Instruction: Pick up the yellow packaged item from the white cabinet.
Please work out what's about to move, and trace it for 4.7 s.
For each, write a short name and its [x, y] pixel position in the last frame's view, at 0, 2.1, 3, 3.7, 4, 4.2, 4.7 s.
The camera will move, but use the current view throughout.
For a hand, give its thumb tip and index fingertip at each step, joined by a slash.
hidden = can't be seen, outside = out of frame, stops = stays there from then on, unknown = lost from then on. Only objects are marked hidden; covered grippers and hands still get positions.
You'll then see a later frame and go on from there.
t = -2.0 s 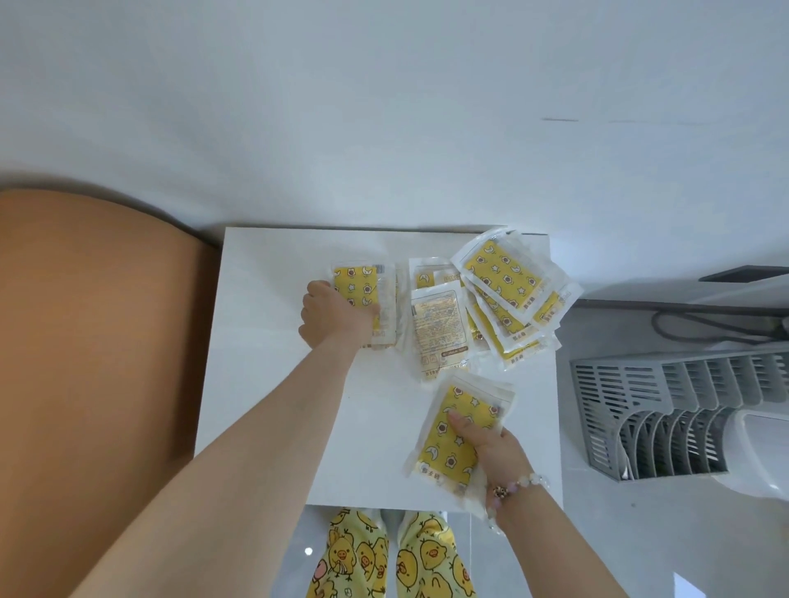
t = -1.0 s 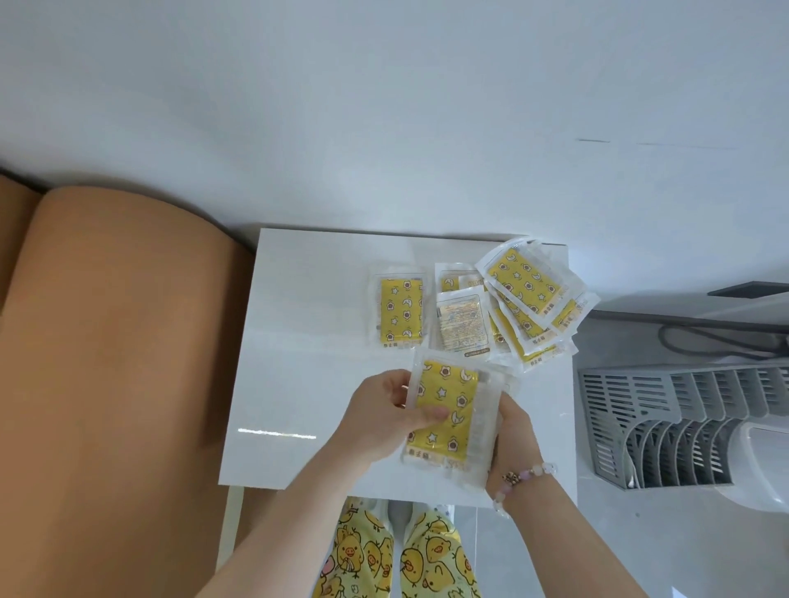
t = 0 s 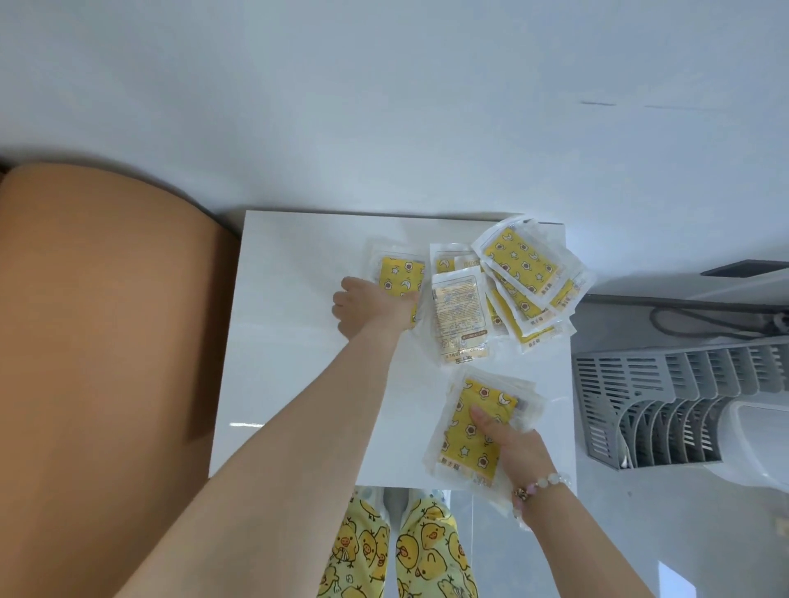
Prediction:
stack of yellow packets: [478, 432] [491, 427] [467, 445] outside hidden hidden hidden
small stack of yellow packets: [399, 287] [431, 427] [382, 443] outside hidden hidden hidden
left hand: [415, 293]/[358, 291] [453, 409]/[437, 396] [400, 425]/[341, 389] unknown
right hand: [465, 408]/[464, 410] [463, 402]/[445, 403] [443, 437]/[435, 428] outside unknown

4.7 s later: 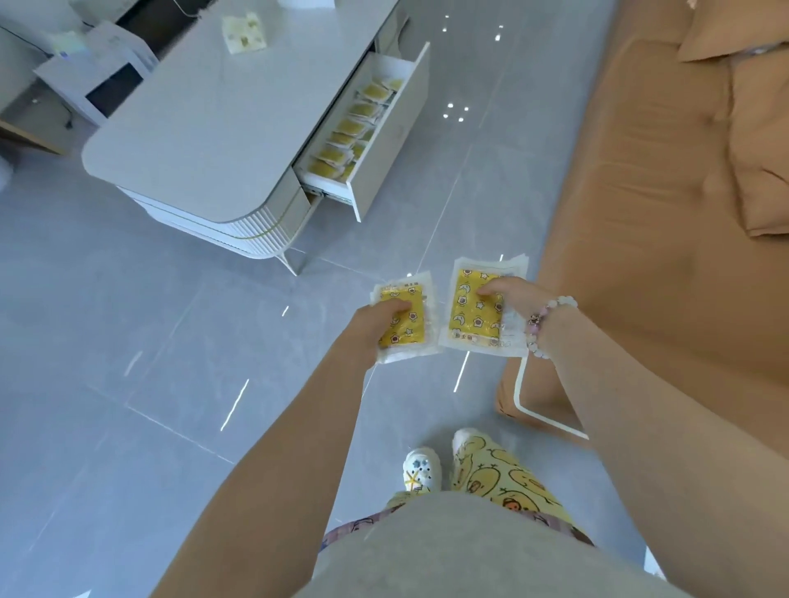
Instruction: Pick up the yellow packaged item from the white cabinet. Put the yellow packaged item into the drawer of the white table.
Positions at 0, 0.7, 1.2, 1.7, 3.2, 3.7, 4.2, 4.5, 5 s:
stack of yellow packets: [482, 306] [462, 143] [429, 95] [408, 47] [356, 146] [358, 151] [359, 148] [360, 150] [349, 143]
small stack of yellow packets: [403, 316] [402, 155] [368, 112] [349, 93] [337, 166] [344, 174] [345, 169] [343, 165] [333, 162]
left hand: [411, 308]/[408, 312] [405, 153]/[401, 162] [370, 107]/[362, 125] [352, 89]/[347, 107] [334, 169]/[330, 174] [344, 181]/[341, 188] [337, 180]/[336, 185] [338, 174]/[340, 178] [345, 144]/[340, 145]
right hand: [473, 291]/[469, 297] [449, 127]/[458, 143] [413, 82]/[423, 98] [391, 27]/[405, 59] [348, 143]/[355, 152] [349, 147]/[357, 149] [353, 148]/[354, 144] [353, 149]/[355, 149] [336, 142]/[342, 144]

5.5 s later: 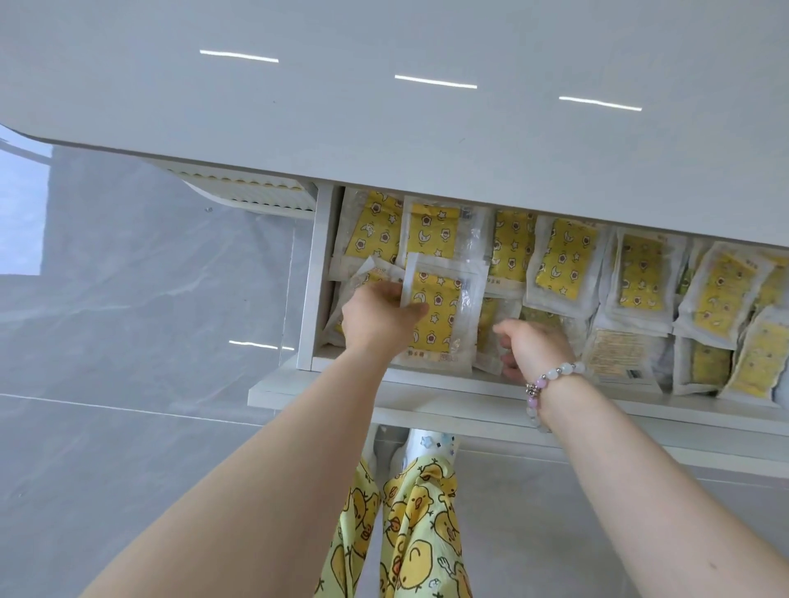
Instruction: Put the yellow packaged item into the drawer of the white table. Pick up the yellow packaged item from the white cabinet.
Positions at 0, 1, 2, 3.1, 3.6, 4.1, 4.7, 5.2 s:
stack of yellow packets: [436, 313] [450, 343] hidden hidden hidden hidden hidden hidden
left hand: [424, 298]/[411, 291] [334, 298]/[371, 292] unknown
right hand: [491, 326]/[492, 339] [599, 240]/[567, 229] unknown

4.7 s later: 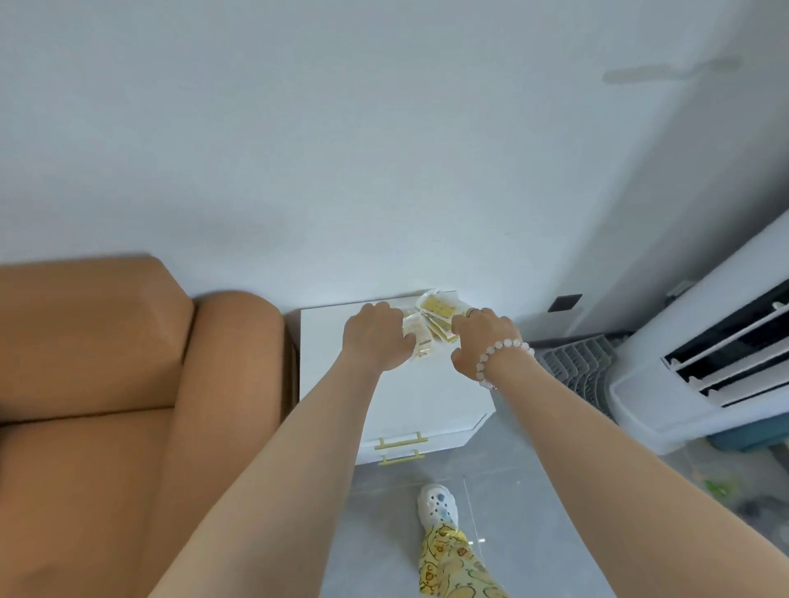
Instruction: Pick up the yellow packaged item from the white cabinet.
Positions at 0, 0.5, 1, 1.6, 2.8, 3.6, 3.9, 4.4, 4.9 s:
yellow packets with printed back: [418, 333] [418, 333] [418, 333] [415, 334] [446, 346] [443, 353] [456, 354] [477, 363] [470, 366]
yellow patterned packet: [440, 307] [440, 307] [440, 307] [440, 307] [440, 307] [440, 307] [440, 307] [439, 307] [419, 309]
left hand: [409, 325]/[395, 324] [424, 290]/[413, 293] [414, 323]/[397, 320] [423, 339]/[400, 342] [443, 349]/[439, 337] [449, 342]/[459, 332] [415, 315]/[417, 313] [447, 308]/[414, 310] [417, 314]/[405, 311]
right hand: [459, 338]/[452, 322] [480, 280]/[477, 274] [478, 301]/[476, 296] [481, 356]/[475, 349] [436, 330]/[437, 330] [452, 349]/[432, 362] [449, 363]/[443, 364] [470, 369]/[464, 364] [462, 370]/[456, 371]

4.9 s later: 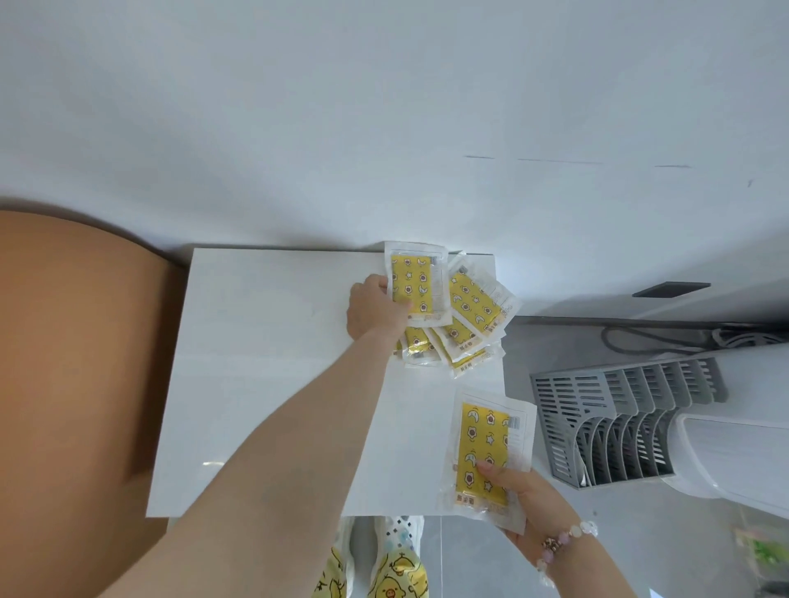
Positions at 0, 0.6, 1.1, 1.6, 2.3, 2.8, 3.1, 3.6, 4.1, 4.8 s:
yellow packets with printed back: [486, 456] [458, 467] [442, 443] [491, 471] [476, 451] [463, 462] [475, 457] [502, 436] [471, 428] [495, 442]
yellow patterned packet: [414, 284] [437, 420] [440, 442] [491, 472] [477, 451] [463, 463] [476, 459] [504, 438] hidden hidden
yellow patterned packet: [476, 301] [476, 301] [476, 301] [472, 302] [434, 313] [405, 319] [400, 314] [448, 389] [469, 426] [496, 443]
left hand: [407, 296]/[388, 283] [420, 435]/[406, 427] [427, 440]/[405, 415] [464, 293]/[413, 295] [436, 308]/[402, 286] [403, 315]/[390, 277] [401, 315]/[383, 264] [445, 380]/[434, 361] [475, 414]/[452, 394] [423, 341]/[360, 323]
right hand: [467, 472]/[454, 449] [514, 399]/[434, 417] [417, 428]/[418, 429] [479, 457]/[479, 470] [461, 441]/[462, 444] [448, 450]/[451, 455] [463, 445]/[468, 452] [508, 416]/[488, 409] [465, 415]/[456, 404] [491, 429]/[486, 431]

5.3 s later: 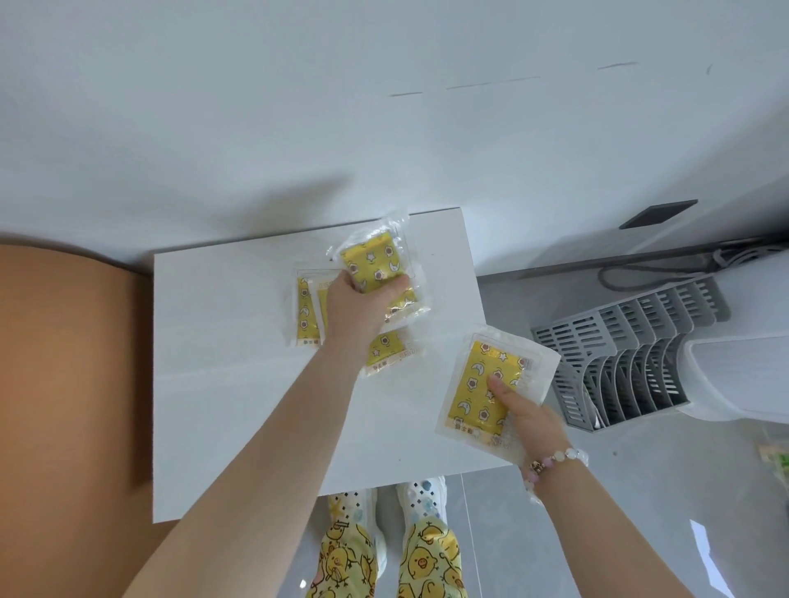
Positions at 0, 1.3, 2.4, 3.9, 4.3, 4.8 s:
yellow packets with printed back: [489, 390] [465, 375] outside hidden hidden hidden
yellow patterned packet: [489, 390] [465, 375] outside hidden hidden hidden
bunch of yellow packets: [378, 270] [361, 362] hidden hidden hidden hidden
left hand: [409, 276]/[389, 270] [385, 352]/[389, 347] outside unknown
right hand: [479, 378]/[478, 382] [454, 366]/[446, 366] outside unknown

